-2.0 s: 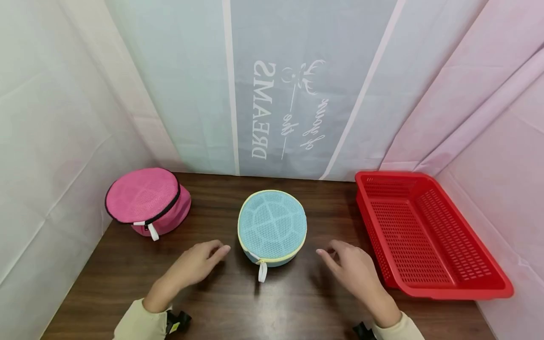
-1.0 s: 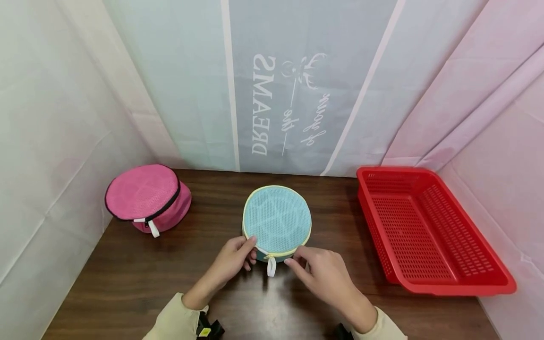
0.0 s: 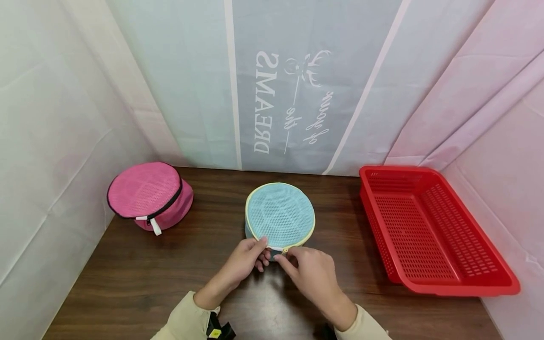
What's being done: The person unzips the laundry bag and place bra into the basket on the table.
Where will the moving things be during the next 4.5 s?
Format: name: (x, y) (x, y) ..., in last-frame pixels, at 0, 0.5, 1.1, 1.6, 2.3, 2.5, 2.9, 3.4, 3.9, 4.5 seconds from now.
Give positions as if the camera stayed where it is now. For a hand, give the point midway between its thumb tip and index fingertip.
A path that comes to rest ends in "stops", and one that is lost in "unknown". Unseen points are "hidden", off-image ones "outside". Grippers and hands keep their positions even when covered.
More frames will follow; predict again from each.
right hand: (286, 266) (295, 268) (294, 267) (292, 267) (292, 268) (293, 268) (299, 266) (311, 261) (325, 252) (330, 236)

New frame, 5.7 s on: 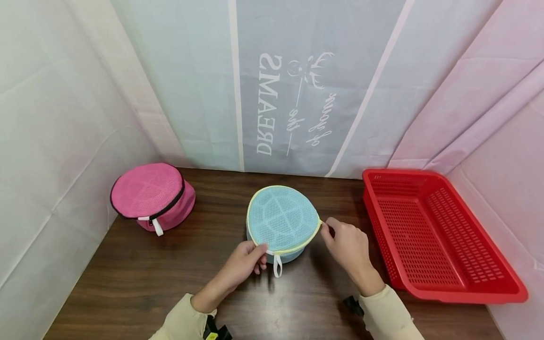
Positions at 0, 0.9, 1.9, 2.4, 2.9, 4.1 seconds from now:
left hand: (271, 254) (262, 242) (265, 244) (259, 238) (263, 241) (280, 253)
right hand: (333, 232) (330, 245) (323, 253) (317, 256) (312, 259) (296, 266)

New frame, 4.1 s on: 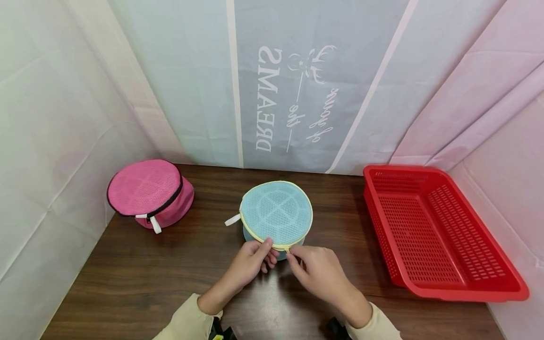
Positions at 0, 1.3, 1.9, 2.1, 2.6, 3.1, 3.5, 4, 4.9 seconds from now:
right hand: (296, 265) (295, 265) (297, 263) (298, 262) (308, 258) (320, 253) (327, 242) (329, 226) (330, 225)

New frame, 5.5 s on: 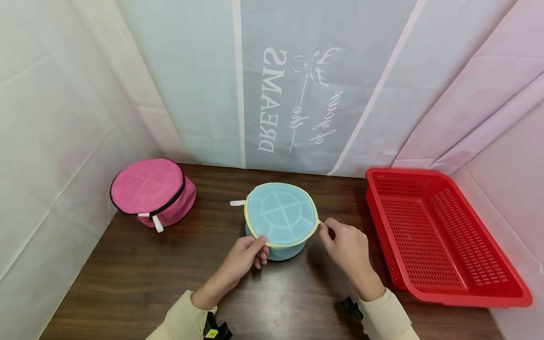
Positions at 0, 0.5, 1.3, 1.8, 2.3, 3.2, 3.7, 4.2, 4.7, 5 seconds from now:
left hand: (270, 248) (271, 249) (269, 247) (272, 254) (274, 254) (279, 254) stops
right hand: (331, 233) (330, 238) (328, 248) (323, 254) (312, 259) (295, 266) (293, 265) (295, 264) (298, 262) (302, 261)

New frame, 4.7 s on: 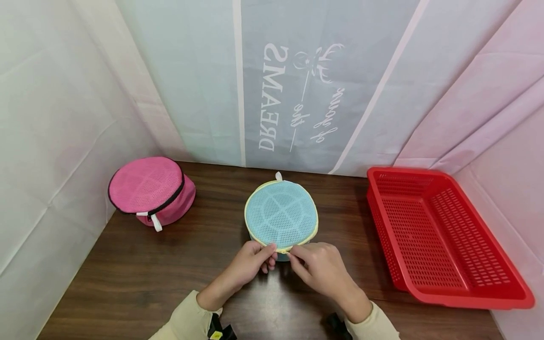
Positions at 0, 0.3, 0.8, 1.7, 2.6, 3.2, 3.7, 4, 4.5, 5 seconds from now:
right hand: (298, 263) (302, 262) (313, 260) (331, 241) (334, 231) (332, 238) (328, 245) (325, 252) (318, 258) (304, 264)

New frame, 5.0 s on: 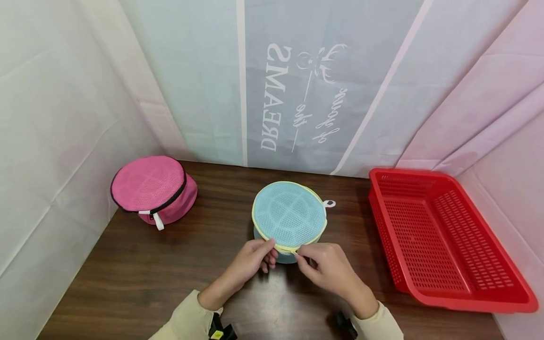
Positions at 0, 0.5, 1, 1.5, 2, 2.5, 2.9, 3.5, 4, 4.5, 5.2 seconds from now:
right hand: (305, 265) (298, 269) (295, 268) (296, 267) (301, 265) (314, 264) (328, 256) (335, 246) (338, 240) stops

